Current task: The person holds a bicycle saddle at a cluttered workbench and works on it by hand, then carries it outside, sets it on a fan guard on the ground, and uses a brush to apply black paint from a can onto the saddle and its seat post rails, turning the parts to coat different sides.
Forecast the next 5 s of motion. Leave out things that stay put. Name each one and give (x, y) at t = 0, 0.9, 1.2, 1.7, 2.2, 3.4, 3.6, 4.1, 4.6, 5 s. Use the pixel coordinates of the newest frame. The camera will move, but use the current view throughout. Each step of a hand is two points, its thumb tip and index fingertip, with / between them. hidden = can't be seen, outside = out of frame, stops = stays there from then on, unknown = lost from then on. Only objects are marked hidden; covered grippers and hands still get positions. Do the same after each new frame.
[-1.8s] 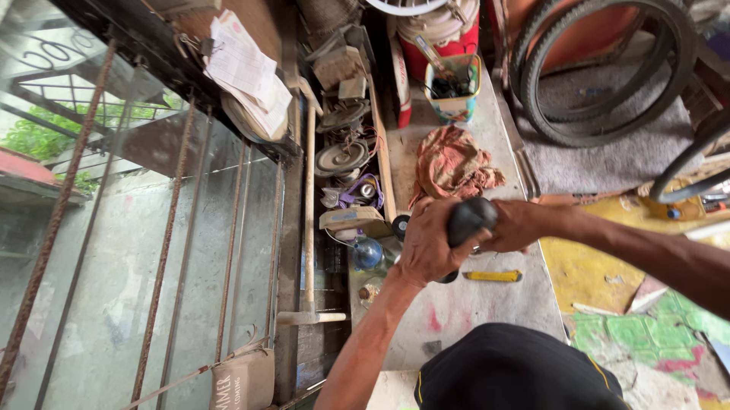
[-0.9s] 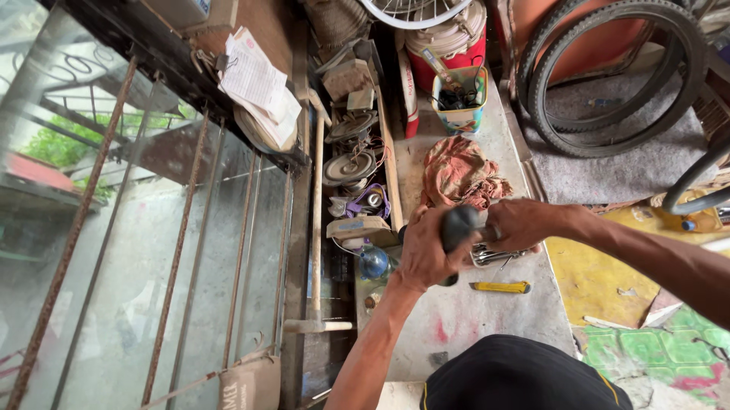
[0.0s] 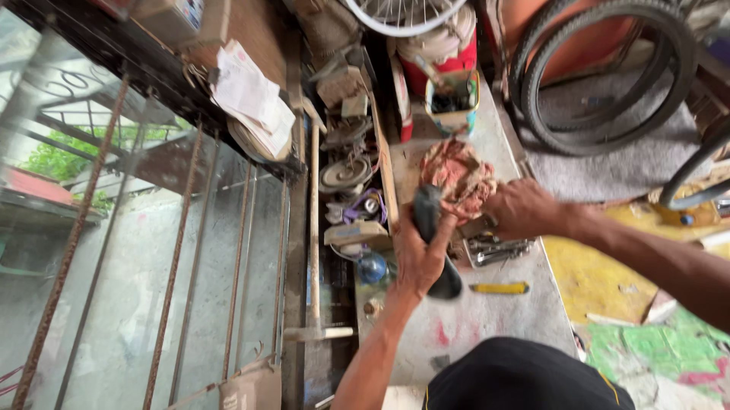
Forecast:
black bicycle saddle with seat post: (438, 251) (435, 252) (436, 251) (434, 251) (436, 251) (453, 235) (452, 236) (460, 224) (465, 224) (464, 220)
left hand: (454, 216)/(435, 206) (438, 206)/(429, 207) (433, 206)/(428, 204) (431, 204)/(426, 200) (427, 200)/(426, 200) (476, 214)/(449, 202) (472, 202)/(449, 199) (489, 220)/(459, 191) (490, 215)/(461, 191) (487, 205)/(457, 188)
right hand: (494, 222)/(497, 214) (503, 208)/(510, 214) (497, 201)/(508, 209) (497, 201)/(513, 205) (501, 194)/(520, 197) (522, 221)/(533, 224) (526, 210)/(536, 217) (520, 218)/(530, 218) (511, 214)/(533, 218) (500, 225)/(514, 217)

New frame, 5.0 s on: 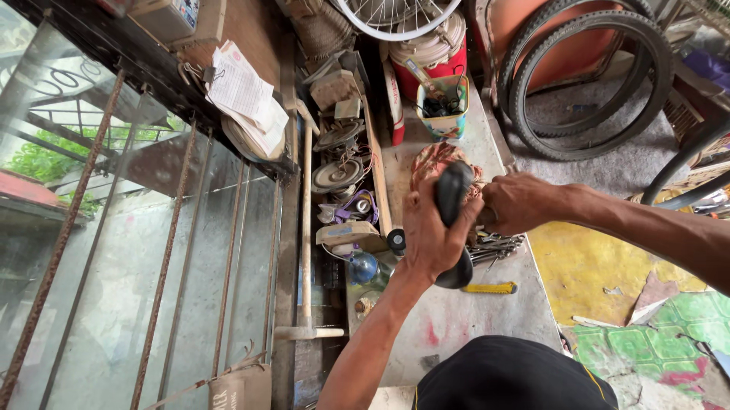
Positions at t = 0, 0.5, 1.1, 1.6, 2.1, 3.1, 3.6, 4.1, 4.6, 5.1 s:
black bicycle saddle with seat post: (454, 220) (452, 221) (441, 237) (401, 260) (388, 276) (390, 220) (414, 220) (363, 249) (382, 268) (376, 398)
reddish stained rag: (439, 163) (439, 163) (439, 163) (439, 163) (436, 164) (436, 135) (443, 195) (446, 181) (438, 186) (438, 186)
small piece of sandpaper: hidden hidden hidden (498, 265) (445, 331) (445, 331) (445, 331) (445, 331) (445, 331) hidden
left hand: (475, 204)/(447, 188) (473, 204)/(441, 184) (454, 194)/(438, 169) (391, 221)/(385, 227) (376, 241)/(366, 244) (379, 179)/(366, 189) (415, 189)/(388, 192) (349, 228)/(333, 223) (353, 256)/(352, 235) outside/(320, 394)
right hand: (489, 226)/(502, 218) (478, 227)/(490, 219) (482, 231)/(476, 216) (486, 247)/(477, 252) (454, 212)/(458, 200) (433, 212)/(424, 181) (426, 217)/(419, 200) (426, 173)/(426, 140) (444, 237)/(417, 216) (413, 340)/(404, 343)

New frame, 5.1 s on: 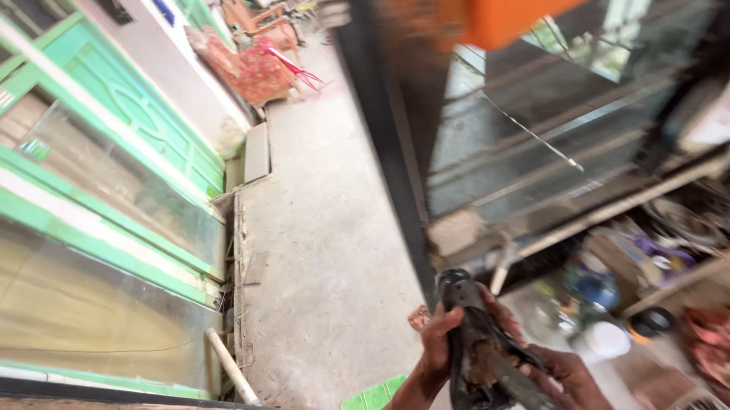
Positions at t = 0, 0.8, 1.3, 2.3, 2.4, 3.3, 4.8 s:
black bicycle saddle with seat post: (479, 347) (317, 207) (297, 154) (298, 79) (303, 74) (321, 27) outside
left hand: (458, 307)/(489, 294) (284, 195)/(306, 187) (274, 142)/(291, 139) (275, 67)/(299, 69) (279, 62)/(304, 65) (309, 16)/(324, 21) outside
right hand: (530, 371)/(517, 361) (347, 203)/(347, 221) (315, 149)/(323, 162) (307, 72)/(312, 71) (310, 70)/(316, 68) (325, 24)/(326, 20) outside

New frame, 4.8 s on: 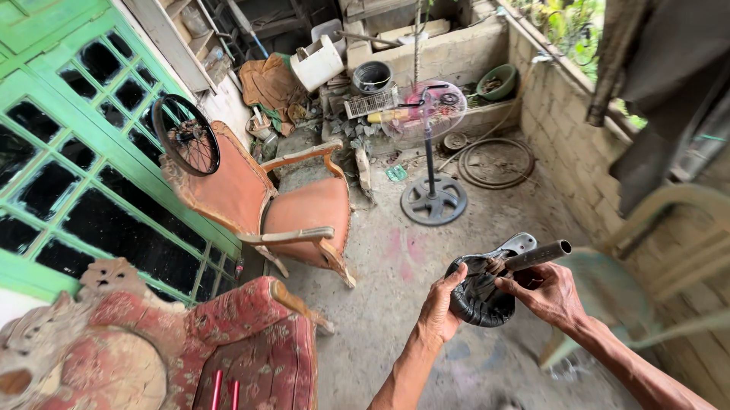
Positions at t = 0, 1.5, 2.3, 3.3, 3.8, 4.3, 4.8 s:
black bicycle saddle with seat post: (493, 282) (384, 66) (390, 63) (410, 84) (417, 108) stops
round wire fan guard: (424, 110) (435, 127) (434, 130) (436, 129) (431, 109) stops
left hand: (461, 265)/(478, 265) (369, 115)/(373, 116) (376, 117)/(378, 117) (400, 134)/(403, 133) (406, 151)/(407, 150) (413, 149)/(413, 148) (413, 147)/(415, 146)
right hand: (500, 283)/(505, 272) (450, 152)/(467, 164) (465, 117)/(475, 126) (483, 128)/(491, 137) (448, 149)/(451, 138) (442, 138)/(443, 126) (445, 144)/(446, 136)

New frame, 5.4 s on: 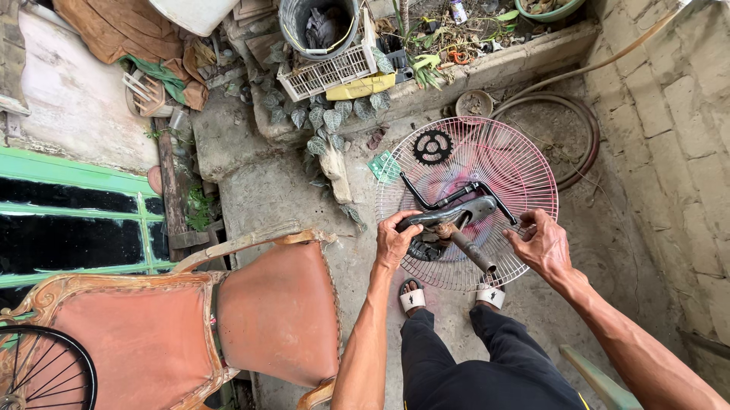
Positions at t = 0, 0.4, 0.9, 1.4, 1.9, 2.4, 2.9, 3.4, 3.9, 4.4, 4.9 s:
left hand: (419, 226)/(422, 216) (422, 226)/(424, 215) (423, 229)/(420, 212) (419, 229)/(402, 204) (414, 228)/(392, 207) (408, 214)/(394, 198) (556, 256)/(556, 172) (621, 148)/(632, 94) outside outside outside
right hand: (502, 230)/(523, 215) (503, 229)/(520, 212) (504, 229)/(518, 211) (505, 231)/(519, 209) (517, 224)/(529, 214) (562, 212)/(562, 217) (617, 207)/(567, 146) (625, 243)/(608, 185) outside outside outside

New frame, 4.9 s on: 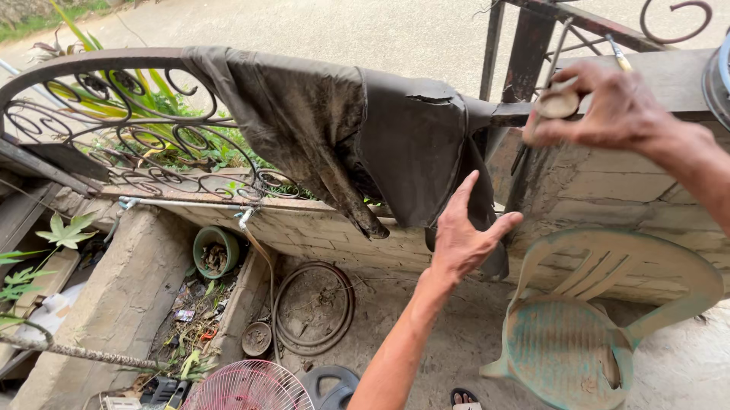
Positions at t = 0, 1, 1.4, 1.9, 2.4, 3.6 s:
small can of black paint: (554, 112) (386, 285) (357, 319) (314, 353) (294, 369) (390, 294)
round paint can lid: (558, 104) (386, 281) (355, 318) (315, 349) (272, 371) hidden
left hand: (519, 217)/(472, 170) (421, 281)/(396, 259) (395, 313)/(365, 292) (357, 335)/(329, 324) (328, 345)/(307, 343) (419, 290)/(401, 282)
right hand: (544, 138)/(562, 79) (404, 295)/(391, 265) (373, 323)/(363, 293) (334, 341)/(332, 314) (309, 342)/(297, 336) (615, 88)/(614, 88)

